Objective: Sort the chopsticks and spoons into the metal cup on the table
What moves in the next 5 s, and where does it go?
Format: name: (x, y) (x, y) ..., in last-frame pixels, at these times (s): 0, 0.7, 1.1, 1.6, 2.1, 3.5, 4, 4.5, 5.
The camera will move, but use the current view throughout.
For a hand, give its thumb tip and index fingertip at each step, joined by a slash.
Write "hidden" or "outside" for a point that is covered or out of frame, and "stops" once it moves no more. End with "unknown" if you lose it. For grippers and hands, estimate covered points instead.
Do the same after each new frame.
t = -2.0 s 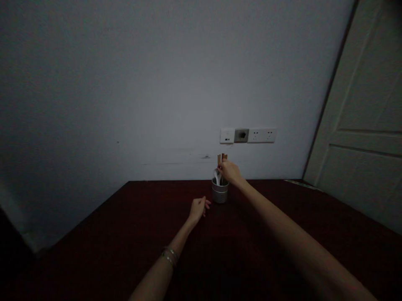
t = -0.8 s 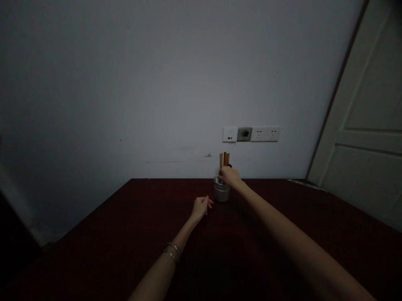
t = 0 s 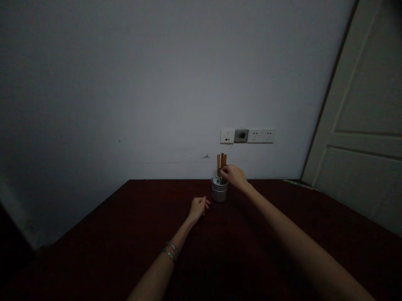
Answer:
left hand: (206, 196)/(210, 204) (207, 199)/(210, 206) (212, 210)/(214, 209) (211, 212)/(213, 207) (210, 212)/(213, 207) (211, 212)/(213, 207) (213, 202)/(207, 192) (223, 189)/(212, 178) (224, 189)/(216, 180)
right hand: (221, 171)/(222, 173) (243, 210)/(242, 207) (245, 214)/(242, 209) stops

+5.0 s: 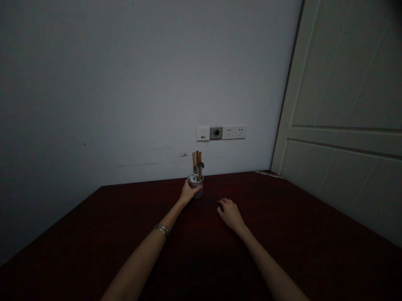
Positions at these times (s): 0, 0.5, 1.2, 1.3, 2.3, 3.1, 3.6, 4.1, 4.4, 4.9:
metal cup: (196, 186) (191, 186) (138, 198) (128, 200) (114, 212) (115, 213) (114, 211) (114, 211) (115, 212) (115, 214)
white ceramic spoon: (193, 178) (189, 177) (134, 187) (122, 191) (108, 205) stops
small long-handled metal spoon: (201, 171) (196, 170) (143, 177) (132, 180) (119, 191) stops
left hand: (200, 186)/(193, 179) (196, 186)/(188, 178) (144, 195)/(135, 189) (135, 198)/(125, 192) (122, 210)/(111, 203) (121, 211)/(111, 204) (122, 213)/(110, 203) (122, 216)/(110, 203) (117, 221)/(108, 204) (108, 198)/(111, 195)
right hand: (219, 206)/(217, 202) (219, 207)/(217, 203) (219, 208)/(217, 204) (219, 208)/(218, 204) (220, 209)/(219, 203) (202, 210)/(201, 202) (123, 205)/(133, 191) (108, 215)/(111, 204) (110, 214)/(114, 202) (111, 214)/(115, 201)

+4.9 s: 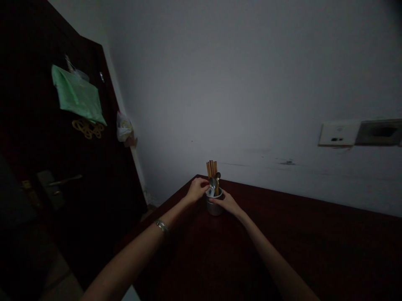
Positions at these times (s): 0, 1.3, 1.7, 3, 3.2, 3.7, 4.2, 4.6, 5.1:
white ceramic spoon: (210, 191) (209, 166) (213, 169) (228, 221) stops
large metal spoon: hidden hidden hidden (213, 186) (214, 187) (213, 185) (212, 178) (210, 177) (216, 177)
left hand: (210, 186)/(211, 184) (198, 159)/(198, 159) (201, 164)/(200, 163) (213, 179)/(212, 179) (213, 179)/(212, 179) (211, 175)/(213, 177) (205, 164)/(206, 164) (201, 159)/(201, 160) (201, 157)/(201, 159)
right hand: (212, 200)/(212, 189) (219, 206)/(218, 188) (231, 188)/(226, 179) (225, 200)/(228, 208) (224, 203)/(227, 211) (224, 207)/(227, 212) (225, 211)/(227, 213) (230, 203)/(230, 203) (218, 187)/(216, 187)

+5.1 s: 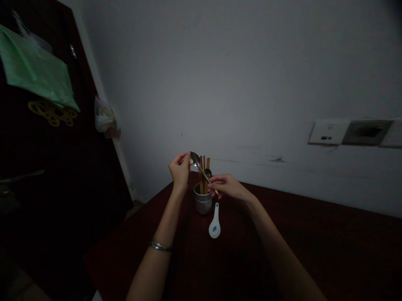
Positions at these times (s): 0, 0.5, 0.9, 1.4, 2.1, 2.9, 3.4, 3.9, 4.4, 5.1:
large metal spoon: (206, 176) (221, 166) (242, 182) (230, 195) (228, 198) (228, 200) (224, 199) stops
small long-handled metal spoon: (208, 179) (208, 179) (208, 179) (208, 179) (208, 179) (208, 179) (208, 179) (208, 180) (212, 173) (216, 160)
left hand: (190, 153)/(190, 155) (202, 164)/(201, 165) (202, 171)/(203, 173) (202, 171)/(202, 174) (195, 176)/(196, 177) (199, 183)/(200, 186) (199, 183)/(201, 187) (199, 183)/(201, 188) (199, 184)/(200, 187) (214, 173)/(216, 177)
right hand: (208, 186)/(206, 186) (232, 167)/(231, 168) (250, 181)/(250, 182) (236, 189)/(238, 191) (233, 195)/(236, 196) (239, 190)/(240, 187) (208, 181)/(207, 184) (209, 180)/(209, 183) (214, 168)/(212, 170) (221, 150)/(217, 151)

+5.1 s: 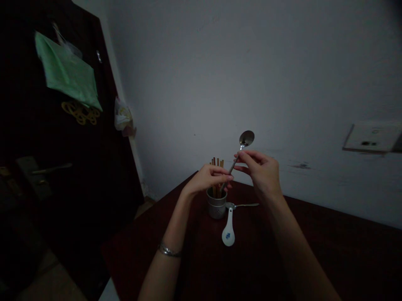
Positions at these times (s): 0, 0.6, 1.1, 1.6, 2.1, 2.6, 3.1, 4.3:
small long-handled metal spoon: (235, 162) (184, 152) (190, 174) (194, 192) stops
left hand: (232, 177)/(233, 180) (188, 162)/(189, 166) unknown
right hand: (241, 152)/(236, 153) (245, 154)/(238, 157) (238, 162)/(234, 164) (236, 166)/(233, 168) (238, 174)/(236, 176) (241, 204)/(236, 201) (244, 212)/(241, 209) (224, 185)/(223, 184)

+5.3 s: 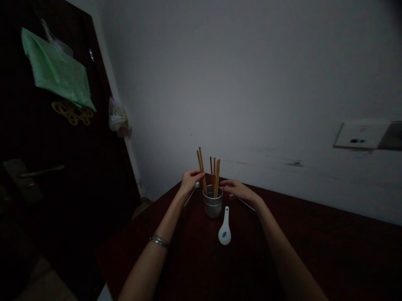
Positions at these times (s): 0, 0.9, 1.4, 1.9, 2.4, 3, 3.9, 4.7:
wooden chopstick: (203, 171) (216, 169) (249, 177) (251, 198) (252, 201) stops
wooden chopstick: (202, 173) (214, 171) (206, 178) (233, 243) (230, 260) (234, 261) (225, 262) (225, 262)
left hand: (205, 173)/(204, 173) (215, 166)/(215, 164) (211, 177)/(213, 175) (226, 245)/(229, 248) (233, 269)/(235, 260) (239, 269)/(240, 251) (205, 178)/(205, 175) (205, 187)/(207, 180)
right hand: (220, 188)/(218, 185) (219, 177)/(217, 176) (250, 181)/(250, 180) (255, 202)/(254, 202) (255, 204)/(253, 203) (238, 187)/(236, 187) (216, 181)/(218, 174) (217, 178)/(218, 175)

